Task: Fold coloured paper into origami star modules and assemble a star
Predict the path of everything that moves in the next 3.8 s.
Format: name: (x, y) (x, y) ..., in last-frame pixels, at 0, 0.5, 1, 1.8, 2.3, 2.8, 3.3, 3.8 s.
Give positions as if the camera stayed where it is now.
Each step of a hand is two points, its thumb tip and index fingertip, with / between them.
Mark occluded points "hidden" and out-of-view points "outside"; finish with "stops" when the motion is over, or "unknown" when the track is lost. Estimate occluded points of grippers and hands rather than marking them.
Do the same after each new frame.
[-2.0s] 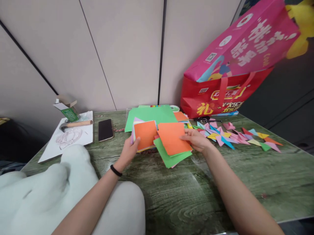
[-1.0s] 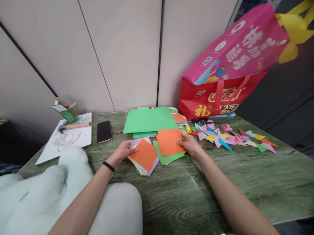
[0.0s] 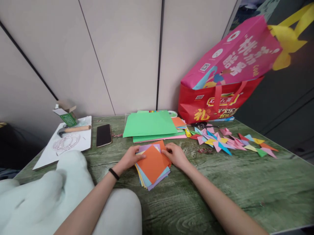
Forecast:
orange paper square: (160, 146) (167, 146) (167, 142) (155, 155) stops
stack of multicoloured paper squares: (153, 166) (156, 162) (157, 161) (155, 169) stops
stack of green and orange paper squares: (159, 171) (152, 181) stops
left hand: (149, 157)/(148, 153) (146, 155)/(146, 144) (152, 180)/(155, 158) (153, 164)/(156, 153) (153, 159)/(151, 164) (150, 155)/(148, 144) (123, 133)/(115, 124) (114, 131)/(97, 126)
right hand: (163, 152)/(166, 155) (174, 144)/(172, 137) (174, 147)/(172, 143) (167, 158)/(162, 151) (164, 157)/(163, 156) (164, 158)/(165, 147) (163, 157)/(164, 150) (162, 156)/(162, 151)

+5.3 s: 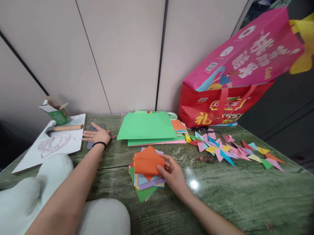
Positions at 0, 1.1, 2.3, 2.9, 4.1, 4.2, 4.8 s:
orange paper square: (149, 165) (150, 170) (150, 173) (151, 173) (152, 173) (152, 173) (152, 176)
right hand: (157, 166)/(160, 158) (160, 169)/(161, 159) (159, 173)/(157, 171) (159, 173)/(159, 170) (161, 170)/(161, 163) (161, 170)/(161, 164) (158, 172)/(156, 170)

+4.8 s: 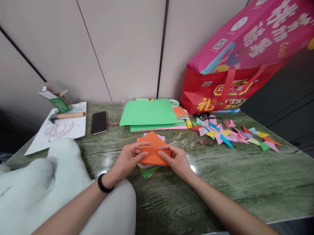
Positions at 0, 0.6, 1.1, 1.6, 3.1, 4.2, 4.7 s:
orange paper square: (154, 155) (154, 156) (154, 156) (154, 156) (153, 158) (154, 162) (153, 162)
left hand: (150, 154)/(152, 146) (151, 154)/(153, 148) (151, 154)/(153, 148) (151, 154)/(153, 148) (156, 166)/(156, 161) (155, 169)/(154, 166) (155, 168)/(154, 166)
right hand: (159, 152)/(158, 151) (159, 152)/(158, 151) (159, 152)/(159, 150) (159, 152)/(159, 150) (160, 152)/(158, 155) stops

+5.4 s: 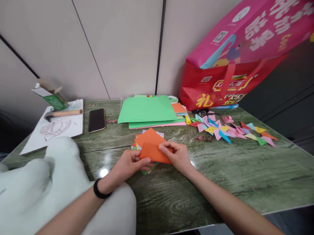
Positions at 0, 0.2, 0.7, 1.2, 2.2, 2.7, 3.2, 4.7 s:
left hand: (153, 161)/(153, 161) (152, 160)/(153, 161) (153, 158)/(156, 154) (148, 158)/(155, 152) (146, 156)/(152, 147) (146, 157)/(156, 150) (146, 158)/(156, 150) (144, 153)/(151, 144)

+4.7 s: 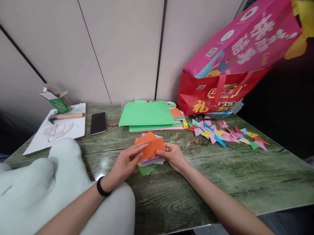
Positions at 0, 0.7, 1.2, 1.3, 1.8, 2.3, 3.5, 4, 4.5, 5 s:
orange paper square: (151, 149) (150, 149) (154, 152) (153, 150) (150, 148) (149, 150) (152, 147) (151, 148) (150, 155) (149, 157)
left hand: (144, 153)/(150, 145) (142, 152)/(148, 144) (146, 156)/(153, 148) (145, 155)/(152, 148) (141, 152)/(148, 144) (147, 156)/(142, 135) (139, 142)/(145, 150) (142, 146)/(146, 155) (149, 165)/(149, 158) (150, 158)/(153, 163)
right hand: (157, 153)/(156, 148) (156, 152)/(157, 143) (151, 160)/(154, 148) (153, 158)/(155, 147) (164, 143)/(167, 140) (154, 156)/(153, 149) (158, 153)/(158, 138) (158, 153)/(156, 142) (160, 154)/(155, 146) (156, 158)/(147, 152)

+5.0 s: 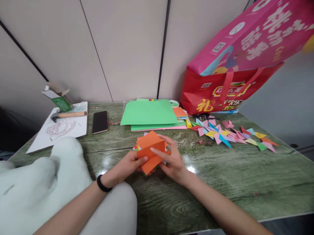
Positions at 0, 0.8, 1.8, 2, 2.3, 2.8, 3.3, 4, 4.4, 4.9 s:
orange paper square: (152, 157) (153, 153) (156, 158) (154, 162) (153, 165) (153, 167) (152, 170) (155, 168) stops
left hand: (153, 158)/(156, 163) (152, 159)/(157, 158) (148, 154)/(148, 150) (147, 154)/(146, 151) (147, 155)/(146, 150) (150, 160)/(147, 153) (150, 159)/(147, 156) (151, 159)/(148, 155) (151, 160)/(150, 159) (150, 159)/(149, 159)
right hand: (159, 158)/(150, 152) (156, 156)/(155, 157) (156, 155)/(159, 144) (155, 161)/(155, 149) (154, 163)/(153, 149) (152, 165)/(151, 158) (151, 165)/(149, 159) (152, 166)/(150, 158) stops

